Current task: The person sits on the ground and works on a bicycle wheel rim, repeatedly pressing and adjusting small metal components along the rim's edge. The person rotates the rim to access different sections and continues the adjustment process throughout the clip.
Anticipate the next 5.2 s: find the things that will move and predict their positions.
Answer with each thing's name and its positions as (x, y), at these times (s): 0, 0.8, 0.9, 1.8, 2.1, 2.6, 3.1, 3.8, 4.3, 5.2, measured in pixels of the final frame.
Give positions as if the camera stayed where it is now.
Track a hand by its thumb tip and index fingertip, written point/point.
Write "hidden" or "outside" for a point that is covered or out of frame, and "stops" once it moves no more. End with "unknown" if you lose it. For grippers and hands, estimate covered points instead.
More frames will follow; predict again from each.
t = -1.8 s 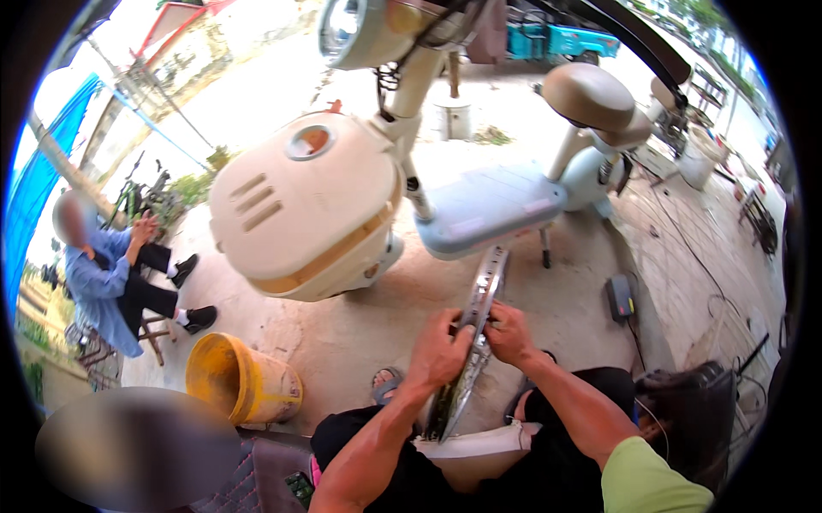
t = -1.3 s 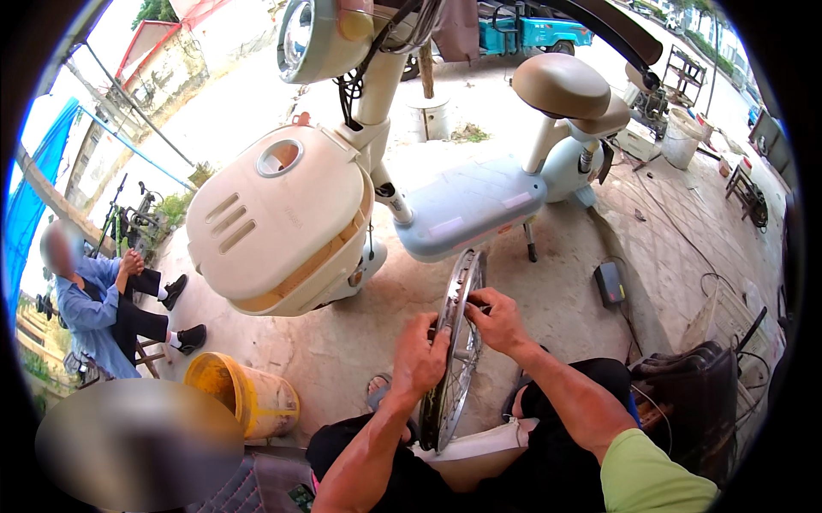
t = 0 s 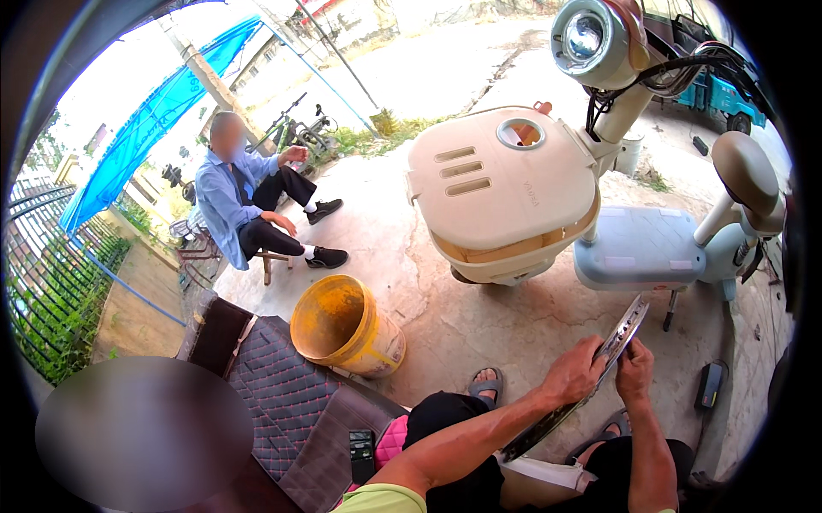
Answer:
left hand: (602, 355)/(598, 350) (602, 356)/(598, 351) (602, 356)/(597, 351) (599, 360)/(587, 357) (604, 360)/(593, 358) (604, 361)/(593, 359) (605, 361)/(594, 359) (604, 363)/(596, 361) (602, 367)/(591, 364) (596, 373)/(587, 376)
right hand: (622, 344)/(620, 345) (621, 346)/(620, 346) (620, 346)/(619, 345) (598, 377)/(595, 365) (616, 357)/(618, 349) (611, 349)/(609, 349) (609, 348)/(607, 345) (626, 335)/(625, 327) (622, 332)/(617, 334) (612, 360)/(608, 350)

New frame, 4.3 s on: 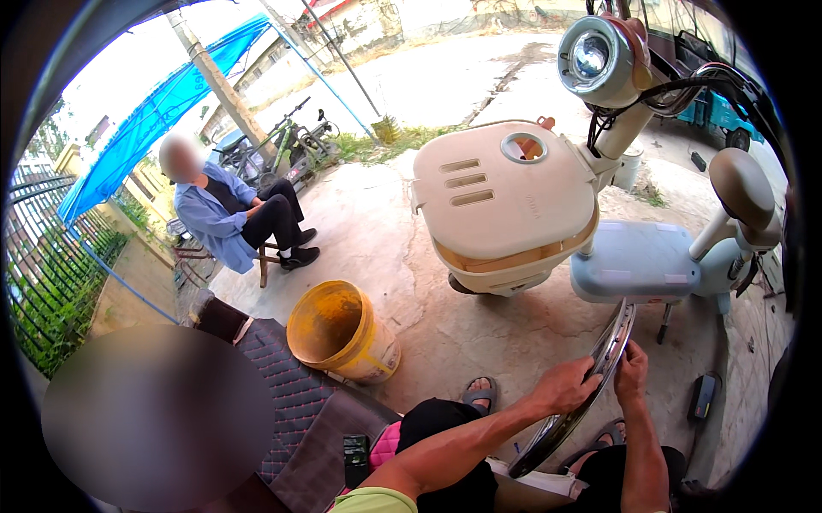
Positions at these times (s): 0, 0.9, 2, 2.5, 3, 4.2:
spoked metal wheel rim: (595, 382) (596, 374) (585, 378) (577, 381) (581, 381) (591, 381)
left hand: (598, 376)/(587, 374) (591, 382)/(583, 385) (586, 376)/(573, 376) (582, 364)/(566, 365) (586, 367)/(570, 370) (596, 372)/(584, 372)
right hand: (617, 343)/(612, 346) (607, 370)/(603, 360) (594, 366)/(593, 360) (586, 376)/(587, 370) (595, 364)/(594, 361) (592, 371)/(587, 366)

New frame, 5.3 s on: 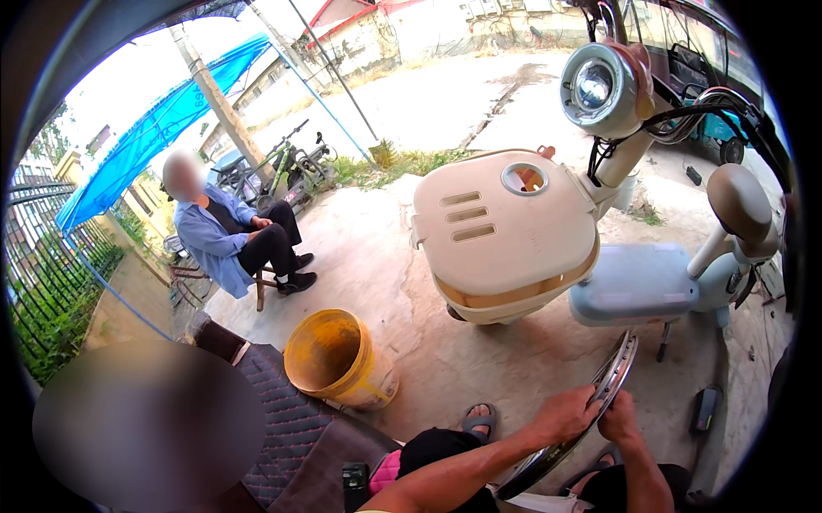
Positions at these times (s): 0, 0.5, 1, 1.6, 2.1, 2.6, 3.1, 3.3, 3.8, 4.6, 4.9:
left hand: (598, 403)/(591, 401) (594, 397)/(577, 399) (597, 406)/(589, 403) (603, 402)/(594, 399) (602, 403)/(592, 401) (596, 396)/(585, 397) (598, 395)/(584, 396) (597, 395)/(584, 397) (596, 395)/(583, 396) (601, 392)/(595, 382) (597, 396)/(595, 384)
right hand: (593, 402)/(590, 396) (582, 401)/(582, 396) (594, 403)/(590, 401) (599, 399)/(596, 397) (600, 399)/(596, 396) (602, 392)/(600, 391) (605, 390)/(605, 388) (606, 391)/(603, 389) (603, 391)/(599, 389) (599, 398)/(596, 393) (593, 412)/(592, 408)

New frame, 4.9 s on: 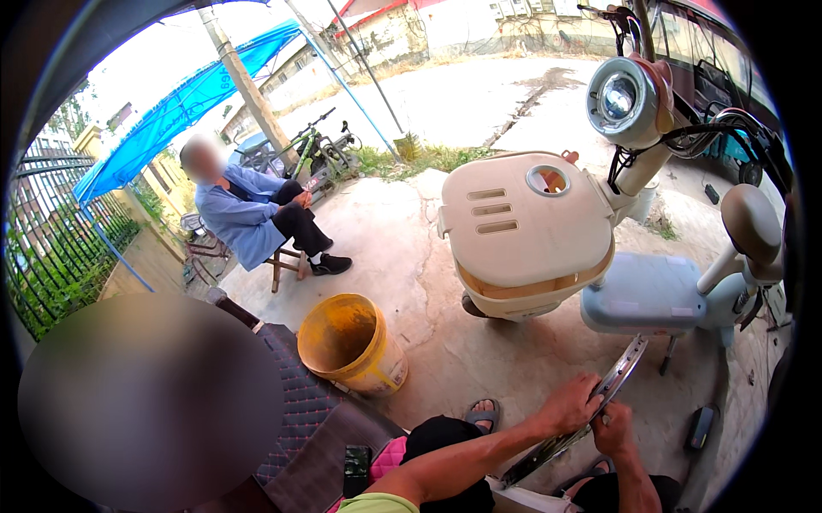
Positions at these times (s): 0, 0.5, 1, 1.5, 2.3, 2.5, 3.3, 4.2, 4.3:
small metal spoke wrench: hidden (614, 394) (609, 397) (607, 403) (602, 408) (617, 391) (610, 393) (616, 378) (615, 382)
left hand: (598, 398)/(597, 386) (595, 392)/(596, 381) (594, 391)/(594, 377) (593, 394)/(594, 376) (592, 391)/(593, 375) (592, 388)/(592, 374) (592, 395)/(593, 379) (605, 382)/(598, 379) (604, 383)/(597, 382)
right hand: (593, 413)/(592, 409) (611, 394)/(608, 389) (599, 394)/(597, 386) (599, 395)/(597, 387) (593, 399)/(593, 393) (610, 389)/(612, 381) (604, 388)/(604, 382) (612, 373)/(609, 370) (612, 373)/(609, 371)

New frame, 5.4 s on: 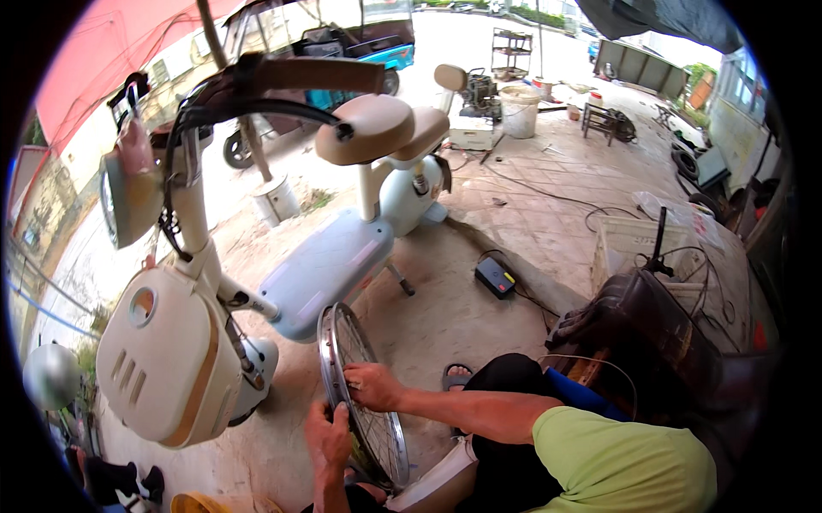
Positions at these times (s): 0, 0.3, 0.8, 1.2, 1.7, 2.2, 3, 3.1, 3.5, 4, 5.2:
spoked metal wheel rim: (360, 399) (351, 407) (355, 406) (352, 409) (353, 413) (356, 411) (358, 417) (356, 418) (362, 403) (357, 403) (351, 416)
small metal spoke wrench: (353, 383) (357, 402) (356, 376) (358, 385) (357, 395) (360, 377) (361, 392) (360, 393) (377, 400) (367, 382) (355, 403)
right hand: (344, 389)/(341, 381) (346, 405)/(339, 396) (348, 380)/(345, 377) (346, 392)/(342, 386) (346, 397)/(340, 390) (345, 382)/(343, 381) (344, 398)/(344, 393) (346, 400)/(345, 395) (360, 406)/(356, 402) (358, 388)/(358, 382) (348, 409)/(342, 404)

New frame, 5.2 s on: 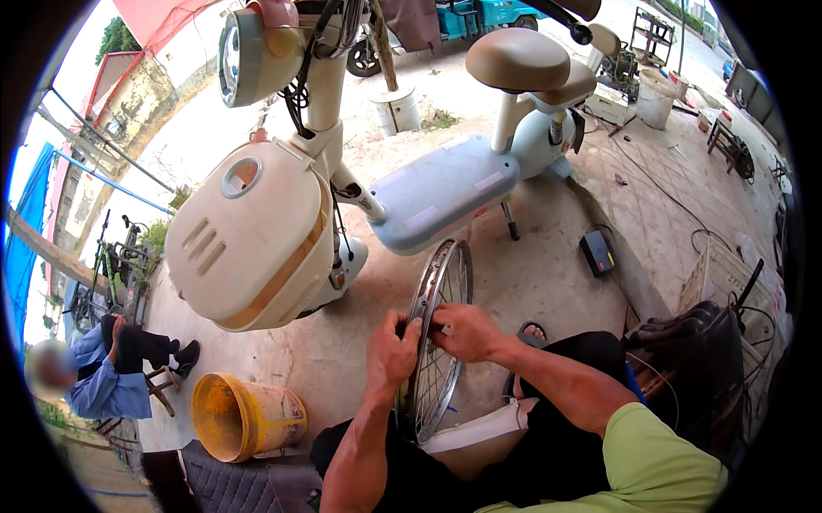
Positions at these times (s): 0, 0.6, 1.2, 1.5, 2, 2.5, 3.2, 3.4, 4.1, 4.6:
spoked metal wheel rim: (433, 341) (439, 342) (441, 342) (444, 341) (445, 343) (439, 341) (456, 334) stops
small metal spoke wrench: (442, 328) (450, 312) (458, 304) (462, 290) (453, 298) hidden hidden hidden hidden hidden
left hand: (418, 320)/(410, 325) (426, 325)/(417, 331) (429, 326)/(419, 330) (430, 326)/(420, 331) (423, 331)/(414, 338) (423, 329)/(413, 334) (452, 323)/(443, 328) stops
right hand: (432, 333)/(428, 326) (438, 314)/(434, 311) (444, 304)/(447, 301) (449, 292)/(452, 287) (441, 297)/(442, 296) (442, 301)/(441, 291) (437, 490)/(406, 487) (435, 492)/(406, 490) (446, 485)/(419, 482) (437, 475)/(412, 472)

